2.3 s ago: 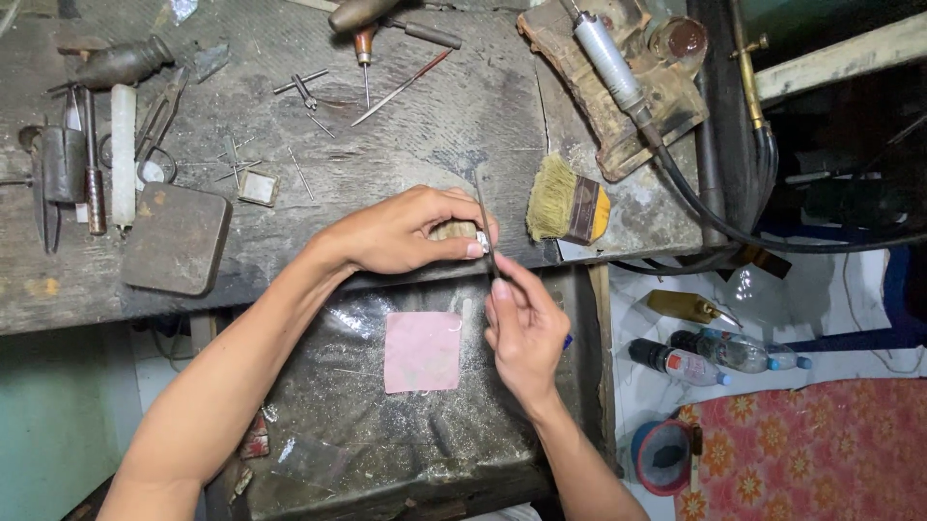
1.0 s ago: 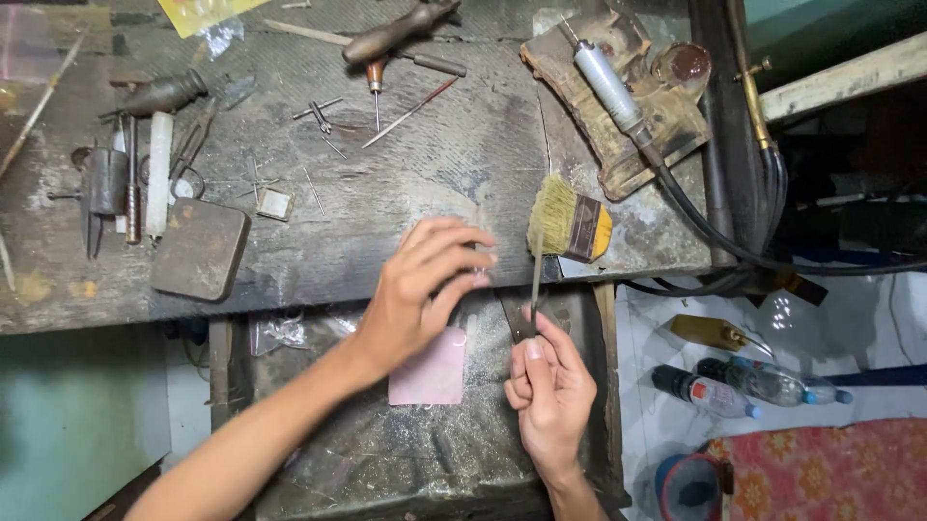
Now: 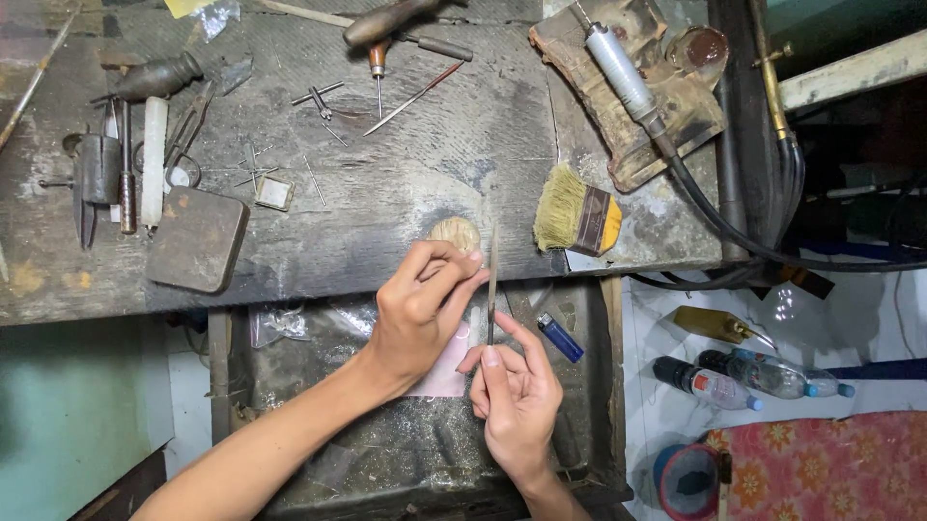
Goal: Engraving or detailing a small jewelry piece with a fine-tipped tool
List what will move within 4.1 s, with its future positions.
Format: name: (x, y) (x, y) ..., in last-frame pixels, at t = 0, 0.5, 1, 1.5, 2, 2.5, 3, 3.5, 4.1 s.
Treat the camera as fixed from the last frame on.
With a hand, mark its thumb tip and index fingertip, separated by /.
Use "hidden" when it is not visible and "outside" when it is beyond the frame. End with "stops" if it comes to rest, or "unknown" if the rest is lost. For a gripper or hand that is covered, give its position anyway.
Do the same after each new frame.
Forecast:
thin metal hand file: (492, 289) (489, 302) (484, 315) (479, 296) (485, 274) (482, 306) (487, 308) (492, 294) (484, 262)
left hand: (481, 273)/(476, 271) (486, 262)/(470, 276) (495, 256)/(456, 290) (491, 259)/(460, 283) (491, 257)/(460, 283) (495, 258)/(457, 286) (494, 259)/(458, 283) (492, 260)/(455, 284) (483, 263)/(462, 277)
right hand: (488, 354)/(494, 316) (475, 369)/(490, 325) (471, 389)/(485, 349) (460, 367)/(462, 346) (469, 343)/(472, 316) (467, 385)/(471, 349) (480, 383)/(479, 354) (493, 365)/(488, 353) (513, 325)/(497, 312)

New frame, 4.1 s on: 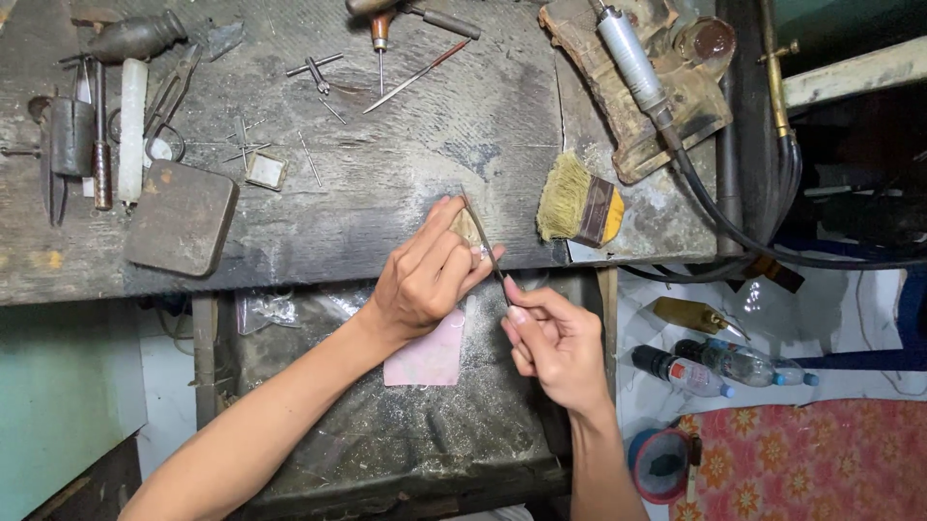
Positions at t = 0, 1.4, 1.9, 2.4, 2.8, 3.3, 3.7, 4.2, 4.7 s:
thin metal hand file: (488, 249) (508, 274) (508, 291) (500, 283) (501, 297) (498, 285) (494, 299) (492, 270) (493, 244)
right hand: (515, 314)/(500, 301) (556, 332)/(537, 328) (530, 356)/(518, 337) (510, 358)/(502, 340) (507, 368)/(500, 346) (497, 355)/(492, 341) (492, 370)/(487, 352) (485, 341)/(480, 334) (484, 315)/(481, 307)

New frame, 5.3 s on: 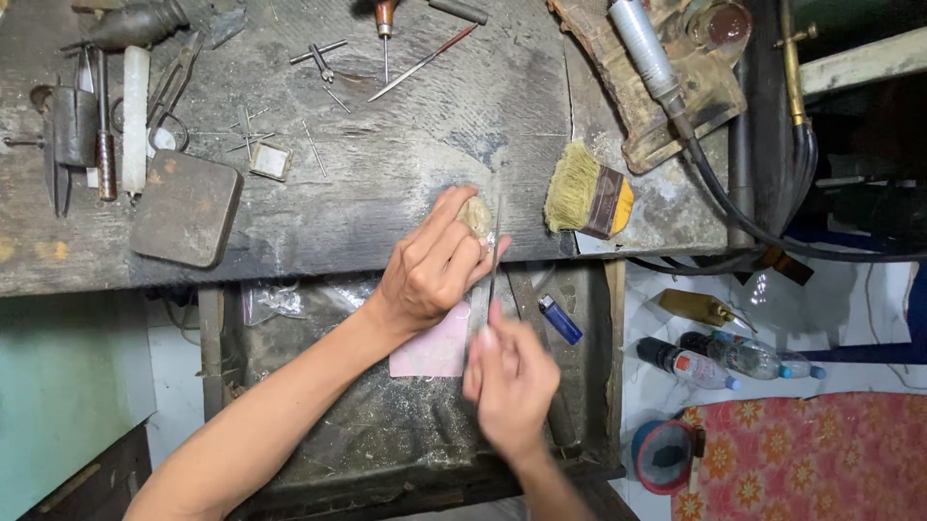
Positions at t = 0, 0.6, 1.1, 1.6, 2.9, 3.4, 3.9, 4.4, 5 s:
thin metal hand file: (494, 263) (491, 268) (499, 244) (481, 291) (498, 240) (492, 277) (490, 293) (500, 277) (494, 240)
right hand: (480, 338)/(478, 325) (469, 338)/(472, 313) (471, 310)/(473, 299) (453, 359)/(460, 334) (481, 310)/(478, 305) (480, 346)/(476, 334) (474, 365)/(477, 342) (496, 349)/(491, 342) (509, 295)/(496, 289)

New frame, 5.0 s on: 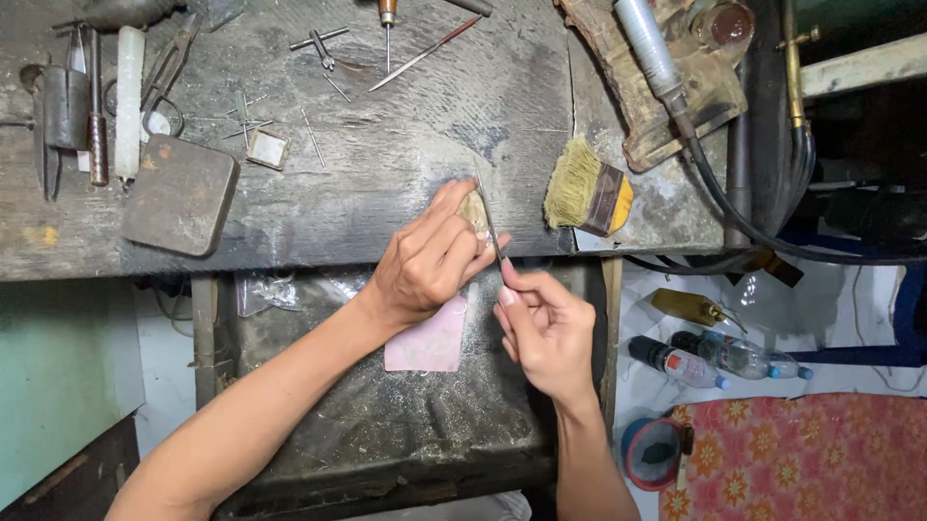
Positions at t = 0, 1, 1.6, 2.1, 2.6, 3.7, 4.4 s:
thin metal hand file: (492, 236) (493, 251) (487, 257) (496, 234) (476, 286) (496, 250) (491, 228)
right hand: (507, 292)/(494, 285) (481, 319)/(478, 316) (461, 321)/(459, 317) (469, 298)/(473, 291) (445, 346)/(452, 329) (497, 313)/(484, 308) (508, 284)/(500, 277)

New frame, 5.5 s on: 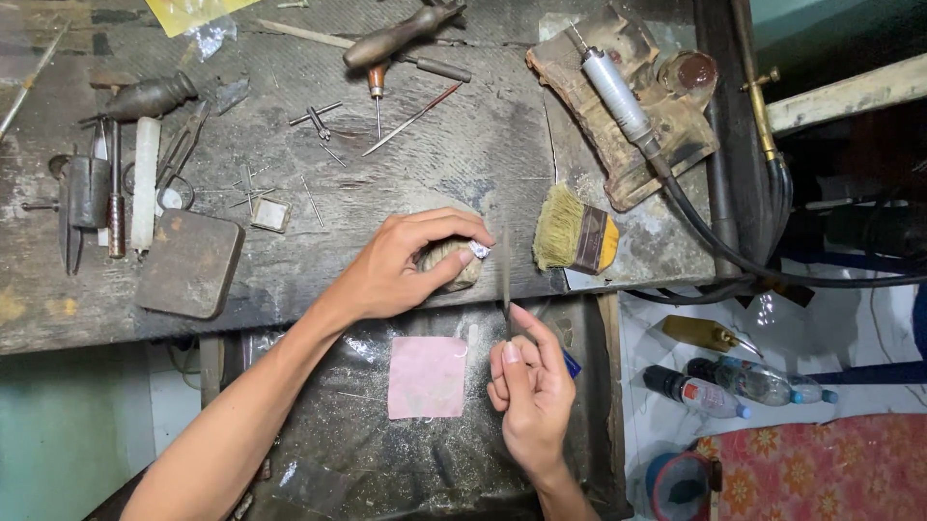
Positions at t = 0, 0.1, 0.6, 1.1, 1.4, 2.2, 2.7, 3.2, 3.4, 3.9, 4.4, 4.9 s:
thin metal hand file: (507, 287) (504, 283) (499, 288) (494, 256) (498, 285) (502, 250) (502, 281) (490, 288) (491, 251) (490, 248) (485, 283) (487, 288)
right hand: (509, 350)/(515, 310) (508, 346)/(508, 313) (521, 340)/(520, 324) (519, 294)/(511, 281) (521, 322)/(512, 312) (520, 300)/(516, 281) (501, 345)/(511, 313) (485, 353)/(496, 315) (489, 321)/(497, 282) (487, 302)/(497, 267) (478, 341)/(492, 308) (484, 349)/(492, 310)

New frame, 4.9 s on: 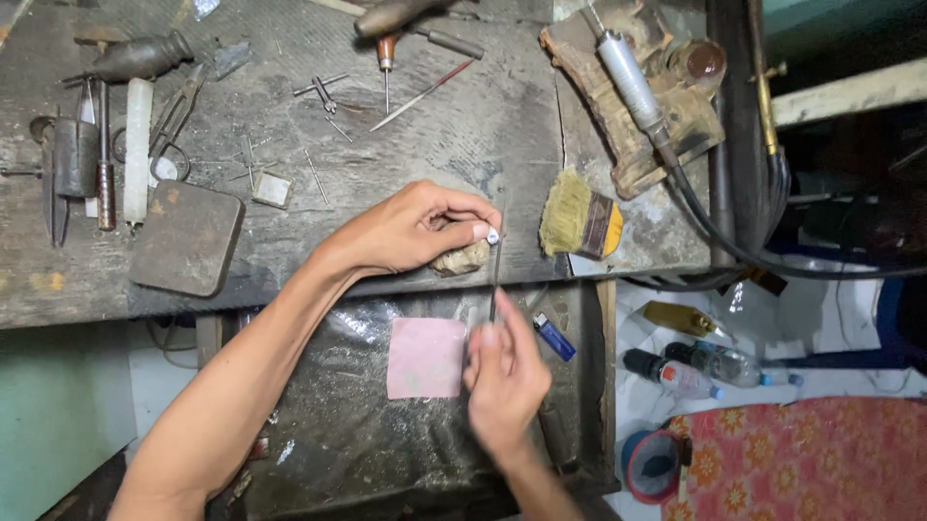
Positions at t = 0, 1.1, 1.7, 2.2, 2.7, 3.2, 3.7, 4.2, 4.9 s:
thin metal hand file: (495, 272) (490, 274) (495, 254) (495, 254) (493, 251) (501, 239) (485, 283) (498, 247) (505, 276)
right hand: (492, 333)/(501, 294) (475, 341)/(497, 303) (479, 321)/(497, 282) (471, 315)/(497, 278) (463, 317)/(494, 277) (473, 301)/(503, 258) (474, 351)/(493, 308) (491, 311)/(501, 269) (511, 337)/(513, 295)

